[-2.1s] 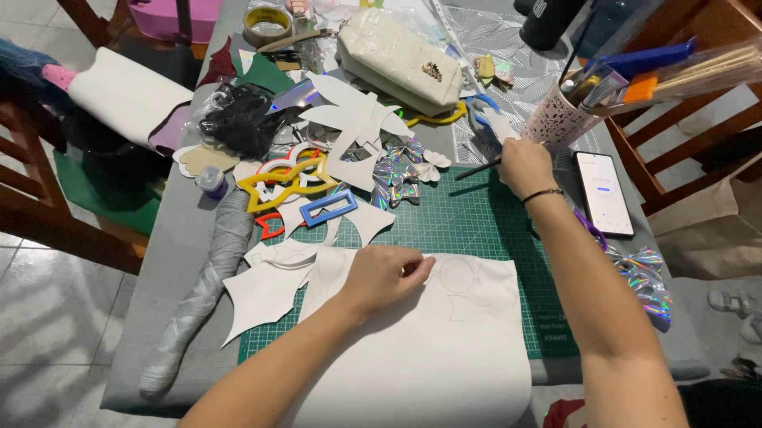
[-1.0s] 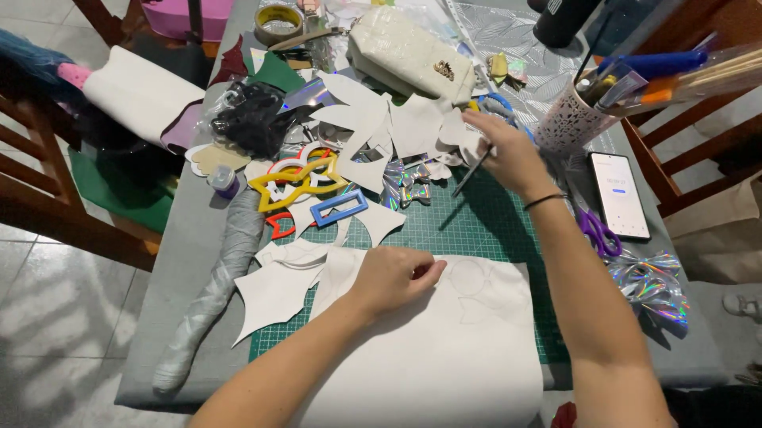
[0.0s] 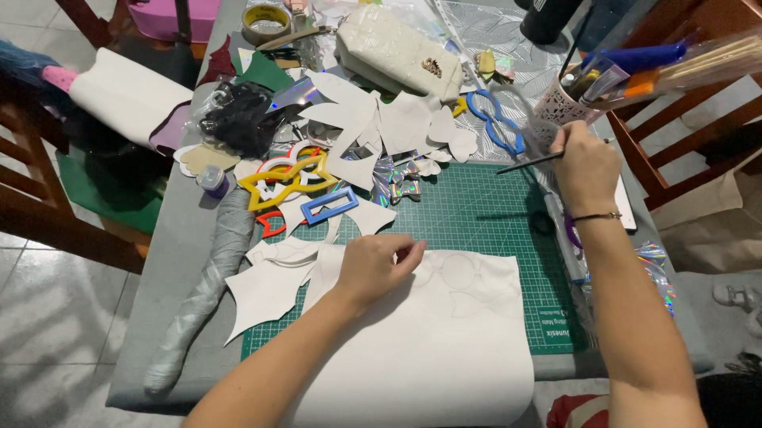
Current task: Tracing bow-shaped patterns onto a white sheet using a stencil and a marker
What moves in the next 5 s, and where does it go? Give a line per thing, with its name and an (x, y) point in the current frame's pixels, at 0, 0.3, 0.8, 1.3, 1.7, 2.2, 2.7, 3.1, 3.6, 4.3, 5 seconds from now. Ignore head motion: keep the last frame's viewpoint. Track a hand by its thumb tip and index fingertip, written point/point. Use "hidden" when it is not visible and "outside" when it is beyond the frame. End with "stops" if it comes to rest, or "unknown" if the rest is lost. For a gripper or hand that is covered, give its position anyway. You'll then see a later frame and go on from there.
black pencil: (548, 158) (640, 210) (605, 387) (615, 384) (563, 230) (512, 160) (556, 164) (506, 342) (490, 331) (489, 323) (492, 325)
gray bow stencil: (526, 114) (582, 120) (521, 311) (542, 279) (494, 188) stops
blue bow stencil: (494, 122) (494, 122) (494, 122) (494, 122) (494, 122) (500, 119) (523, 134) (408, 297) (396, 306) stops
left hand: (423, 244)/(408, 263) (379, 198)/(384, 225) (362, 243)/(360, 245) (419, 260)/(412, 253) (414, 262)/(408, 254) (406, 254)/(401, 243) (375, 248)/(367, 237) (358, 338)/(321, 260) (369, 329)/(350, 280) (366, 326)/(349, 284) (371, 331)/(351, 289)
right hand: (562, 137)/(569, 137) (625, 163)/(629, 159) (578, 344)/(578, 333) (601, 327)/(608, 315) (541, 197)/(542, 195) (506, 149)/(529, 155) (546, 156)/(563, 162) (469, 316)/(472, 294) (452, 315)/(452, 294) stops

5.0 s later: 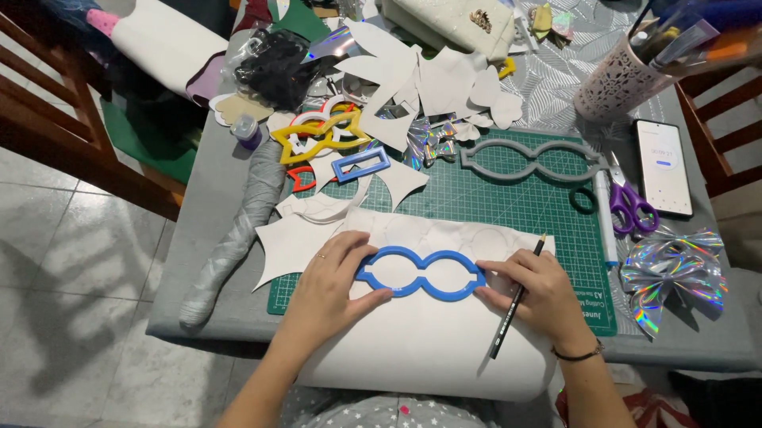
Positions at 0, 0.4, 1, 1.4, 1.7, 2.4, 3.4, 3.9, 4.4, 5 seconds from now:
black pencil: (518, 297) (518, 297) (517, 298) (515, 297) (514, 298) (514, 300) (467, 213) stops
blue bow stencil: (420, 272) (421, 272) (421, 273) (420, 275) (420, 274) (420, 277) (422, 263) (423, 261) (422, 259) (425, 255)
left hand: (392, 293)/(375, 250) (396, 294)/(374, 250) (396, 295)/(374, 251) (396, 300)/(388, 248) (392, 299)/(393, 250) (395, 299)/(393, 255) (395, 290)/(395, 243) stops
right hand: (478, 288)/(480, 266) (477, 288)/(480, 266) (477, 289)/(478, 268) (478, 288)/(481, 270) (480, 294)/(476, 268) (480, 291)/(478, 271) (472, 173)/(482, 168) (537, 19)/(534, 11) outside outside

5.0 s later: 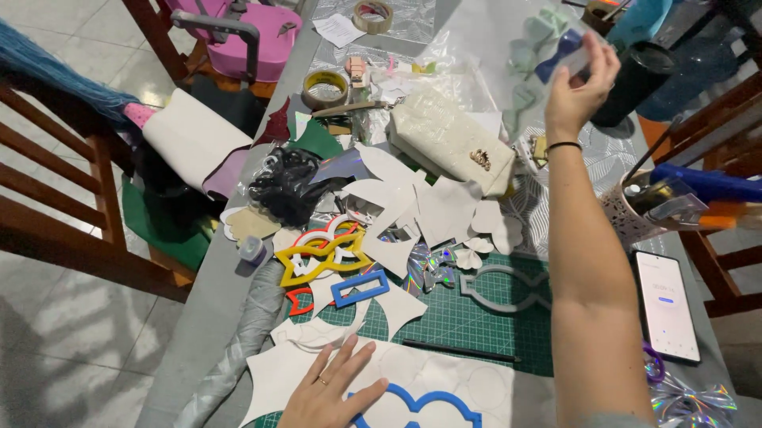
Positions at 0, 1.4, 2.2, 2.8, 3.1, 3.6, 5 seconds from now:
plastic sleeve of mint and blue bows: (506, 59) (351, 151) stops
plastic sleeve of assorted colorful bows: hidden (495, 104) (531, 66) (527, 71) (468, 119) (469, 217) (427, 344)
left hand: outside/(390, 376) outside/(392, 372) outside/(393, 376) outside/(393, 385) outside/(394, 386) outside/(393, 387) outside/(357, 413)
right hand: (569, 68)/(590, 33) (519, 153)/(529, 177) (586, 68)/(589, 80) (609, 104)/(618, 100) (586, 150)/(590, 139) (589, 193)/(589, 172) (494, 251)/(483, 245)

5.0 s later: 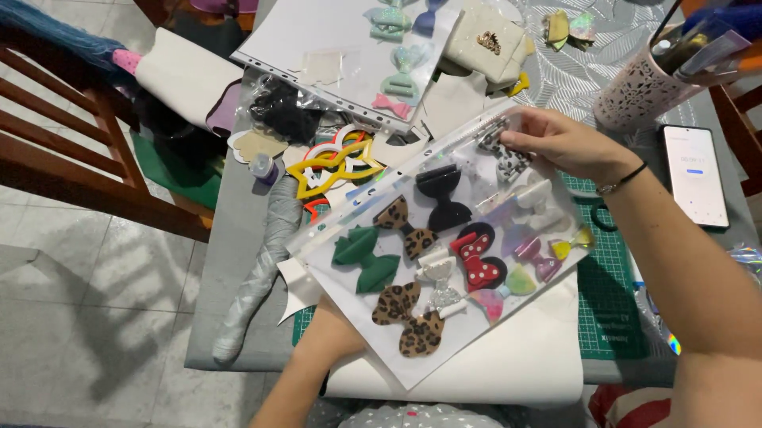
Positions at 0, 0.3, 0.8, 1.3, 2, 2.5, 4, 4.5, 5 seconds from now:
long yellow bow stencil: (519, 83) (519, 83) (519, 83) (519, 83) (523, 92) (606, 103) (553, 256) (545, 246) (543, 249)
plastic sleeve of assorted colorful bows: (443, 244) (440, 242) (406, 81) (373, 49) stops
left hand: (388, 357)/(384, 320) (396, 346)/(392, 304) (410, 328)/(410, 284) (408, 330)/(408, 283) (411, 330)/(405, 278) stops
right hand: (505, 139)/(494, 136) (503, 138)/(493, 138) outside outside (535, 93)/(534, 81) (606, 115)/(623, 113) (631, 268)/(636, 263) (606, 283)/(615, 278) (605, 286)/(616, 280)

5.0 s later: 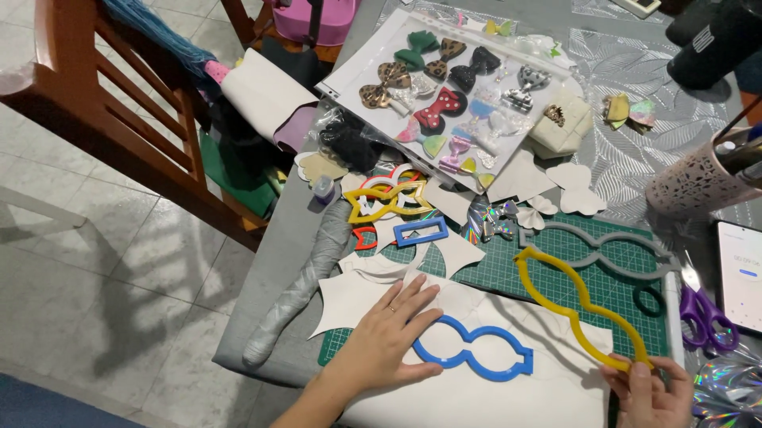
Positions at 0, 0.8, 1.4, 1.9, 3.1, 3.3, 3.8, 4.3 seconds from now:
blue bow stencil: (468, 347) (467, 348) (461, 342) (444, 327) stops
long yellow bow stencil: (580, 311) (577, 311) (512, 337) (454, 318) (454, 312) (451, 317) (441, 278) (439, 292)
plastic sleeve of assorted colorful bows: (449, 96) (449, 96) (449, 96) (449, 96) (481, 96) (480, 95) (479, 98) (475, 103)
left hand: (441, 370)/(441, 314) (440, 370)/(439, 313) (441, 372)/(433, 297) (406, 330)/(408, 319) (378, 312)/(392, 312) (368, 306)/(386, 310) (388, 331)/(395, 314) (396, 326)/(386, 298)
right hand: (641, 362)/(653, 358) (639, 362)/(650, 360) (583, 358)/(585, 349) (560, 280)/(542, 272) (560, 117)/(566, 106) (559, 119)/(567, 107) (555, 118)/(563, 107) (552, 118)/(559, 108)

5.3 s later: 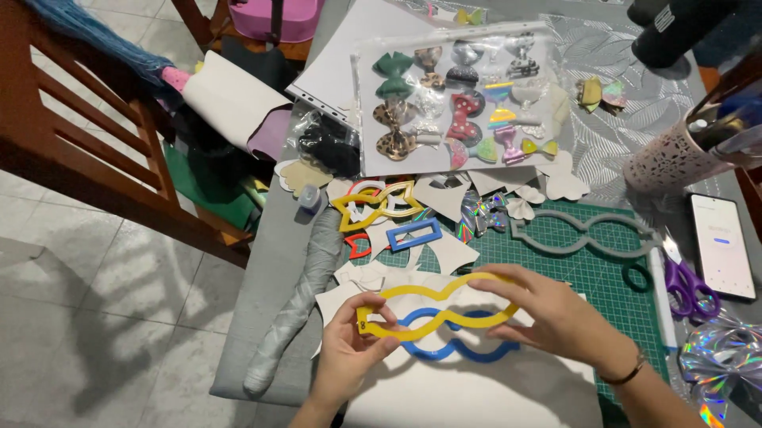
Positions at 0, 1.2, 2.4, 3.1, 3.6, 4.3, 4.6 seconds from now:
blue bow stencil: (455, 336) (541, 286) (579, 126) (579, 134) stops
long yellow bow stencil: (443, 306) (461, 362) (451, 354) (464, 335) stops
left hand: (398, 339)/(383, 302) (382, 347)/(402, 364) (377, 344)/(396, 362) (406, 319)/(414, 342) (406, 344)/(394, 307) (412, 344)/(400, 308) (417, 345)/(410, 305)
right hand: (489, 331)/(474, 284) (561, 321)/(568, 272) (590, 142)/(588, 123) (516, 365)/(519, 320) (525, 353)/(522, 325) stops

